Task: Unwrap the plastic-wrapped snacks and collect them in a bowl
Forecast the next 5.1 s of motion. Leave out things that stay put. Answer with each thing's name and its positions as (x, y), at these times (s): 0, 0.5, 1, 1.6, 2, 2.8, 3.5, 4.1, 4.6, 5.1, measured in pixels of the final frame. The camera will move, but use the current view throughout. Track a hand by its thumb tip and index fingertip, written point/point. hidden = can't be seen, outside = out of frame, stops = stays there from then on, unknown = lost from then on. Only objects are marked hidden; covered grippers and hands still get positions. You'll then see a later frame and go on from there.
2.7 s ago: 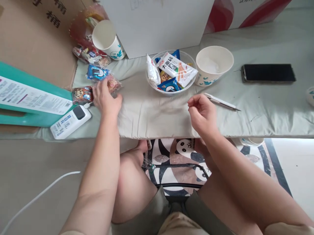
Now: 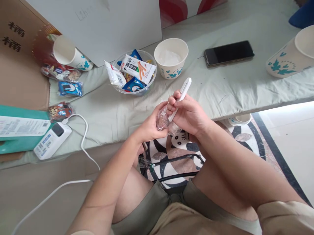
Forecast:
pink snack packet: (163, 118) (167, 117) (160, 110) (155, 109) (164, 118) (160, 112) (164, 111) (176, 105) (188, 92) (192, 57)
pink snack packet with yellow cracker picture: hidden hidden hidden hidden hidden hidden hidden (176, 108) (187, 97) (190, 61)
clear plastic wrap: (164, 119) (170, 117) (163, 110) (156, 115) (163, 126) (163, 115) (166, 117) (160, 105) (155, 110) (162, 115)
white utility knife: (180, 100) (214, 67) (190, 94) stops
left hand: (170, 132)/(170, 102) (168, 131)/(164, 102) (149, 106)/(150, 99) (156, 110)/(141, 93) (166, 124)/(157, 96) (159, 118)/(147, 94) (166, 121)/(154, 96) (136, 110)/(133, 109) (131, 114)/(127, 112) (140, 117)/(140, 117)
right hand: (173, 106)/(179, 97) (199, 79)/(197, 75) (175, 96)/(172, 92) (166, 122)/(164, 121) (184, 92)/(182, 97) (185, 107)/(177, 107) (158, 116)/(171, 112) (171, 101)/(171, 103) (186, 87)/(181, 90) (192, 46)/(189, 55)

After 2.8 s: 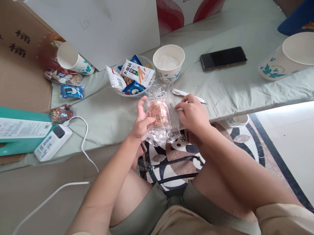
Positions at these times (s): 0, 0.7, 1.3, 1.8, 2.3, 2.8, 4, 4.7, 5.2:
pink snack packet: (158, 114) (162, 113) (174, 107) (185, 95) (188, 63) (149, 59) (124, 72) stops
pink snack packet with yellow cracker picture: hidden hidden (174, 110) (183, 99) (185, 66) (152, 63) (149, 49) (140, 55) (139, 57)
clear plastic wrap: (161, 116) (163, 118) (157, 107) (155, 111) (164, 117) (158, 122) (157, 119) (154, 119) (154, 121)
left hand: (158, 119)/(146, 97) (164, 122)/(152, 99) (136, 112)/(133, 111) (131, 116)/(127, 114) (139, 119)/(139, 119) (139, 123)/(141, 124) stops
right hand: (182, 109)/(175, 109) (157, 118)/(169, 114) (169, 103)/(169, 105) (182, 90)/(178, 93) (186, 53)/(184, 60) (140, 61)/(144, 45) (155, 57)/(158, 53) (148, 62)/(146, 55) (143, 64)/(141, 50)

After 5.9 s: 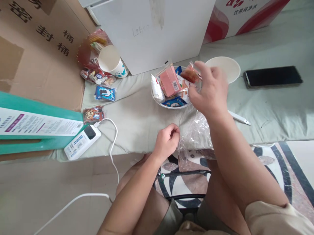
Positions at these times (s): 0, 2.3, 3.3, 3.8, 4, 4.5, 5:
clear plastic wrap: (194, 136) (187, 126) (185, 127) (188, 126) (185, 128) (190, 131) (186, 130)
left hand: (175, 135)/(178, 136) (154, 117)/(153, 117) (152, 115)/(145, 112) (163, 120)/(157, 118) (154, 116)/(155, 117) (158, 121)/(154, 117) (154, 117)/(151, 120)
right hand: (194, 82)/(194, 67) (218, 108)/(218, 112) (216, 112)/(215, 113) (221, 110)/(219, 110) (214, 116)/(216, 115) (229, 109)/(232, 107) (222, 114)/(227, 110)

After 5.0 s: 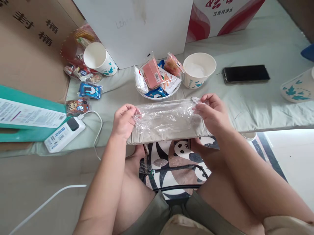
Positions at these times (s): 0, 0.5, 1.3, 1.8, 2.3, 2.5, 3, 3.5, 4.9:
clear plastic wrap: (166, 120) (165, 127) (176, 113) (169, 122) (164, 124) (164, 125) (163, 130) (161, 127) (195, 117)
left hand: (135, 108)/(133, 111) (144, 117)/(140, 108) (171, 123)/(169, 116) (159, 114)/(149, 106) (150, 112)/(147, 115) (154, 109)/(156, 115) (165, 117)/(160, 119) (150, 114)/(142, 114) (174, 126)/(178, 119)
right hand: (198, 105)/(203, 102) (208, 101)/(209, 97) (172, 116)/(178, 118) (170, 121)/(172, 120) (170, 119)/(169, 134) (168, 125)/(165, 136) (165, 131)/(169, 140) (165, 130)/(167, 138) (209, 124)/(207, 115)

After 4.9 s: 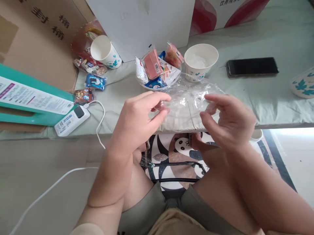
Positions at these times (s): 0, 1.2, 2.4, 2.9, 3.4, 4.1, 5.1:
pink snack packet: (153, 64) (153, 64) (153, 64) (153, 64) (153, 64) (153, 62) outside
pink snack packet with yellow cracker picture: (174, 55) (174, 55) (174, 55) (174, 55) (174, 55) (174, 53) outside
clear plastic wrap: (186, 103) (178, 116) (191, 101) (199, 60) (194, 64) (196, 59) (196, 59)
clear plastic bowl of snacks: (159, 70) (159, 70) (159, 70) (159, 70) (158, 72) (159, 70) (275, 14)
left hand: (166, 112)/(170, 104) (169, 107)/(166, 106) (175, 102)/(172, 105) (151, 91)/(147, 84) (155, 95)/(151, 88) (157, 90)/(148, 89) (264, 41)/(259, 32)
right hand: (201, 111)/(199, 101) (190, 106)/(189, 105) (187, 102)/(189, 99) (201, 58)/(198, 58) (190, 67)/(193, 73) (182, 95)/(179, 79) (264, 48)/(280, 35)

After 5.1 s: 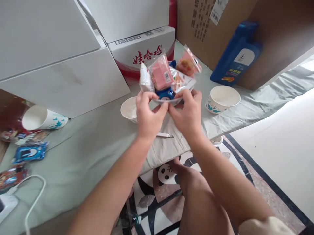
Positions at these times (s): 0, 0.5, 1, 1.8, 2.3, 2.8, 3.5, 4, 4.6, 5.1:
pink snack packet: (161, 72) (186, 63) (181, 45) (181, 45) hidden hidden hidden hidden hidden hidden
pink snack packet with yellow cracker picture: (188, 63) (202, 59) (189, 38) (189, 38) hidden hidden hidden hidden hidden hidden
white utility knife: (161, 134) (161, 134) (161, 134) (161, 134) (161, 134) (161, 134) (157, 134) (149, 136) (157, 131) (154, 129)
clear plastic bowl of snacks: (167, 84) (190, 71) (184, 55) (184, 55) (184, 55) (184, 55) (184, 55) hidden hidden hidden
plastic-wrapped blue snack pack: (30, 152) (30, 152) (30, 152) (30, 152) (35, 156) (93, 158) (129, 150) (132, 154) (132, 165) (128, 156)
left hand: (165, 102)/(158, 100) (181, 82)/(181, 74) (173, 73)/(174, 69) (67, 160)/(63, 163) (26, 180)/(27, 181) (70, 163)/(72, 166) (123, 144)/(125, 142) (134, 157)/(129, 143) (129, 158)/(134, 150) (123, 152)/(125, 144)
right hand: (169, 104)/(172, 97) (186, 79)/(190, 77) (176, 69)/(178, 62) (76, 178)/(68, 177) (44, 164)/(33, 151) (91, 160)/(94, 153) (158, 137)/(156, 133) (140, 144)/(143, 140) (148, 135)/(152, 133) (151, 131)/(153, 128)

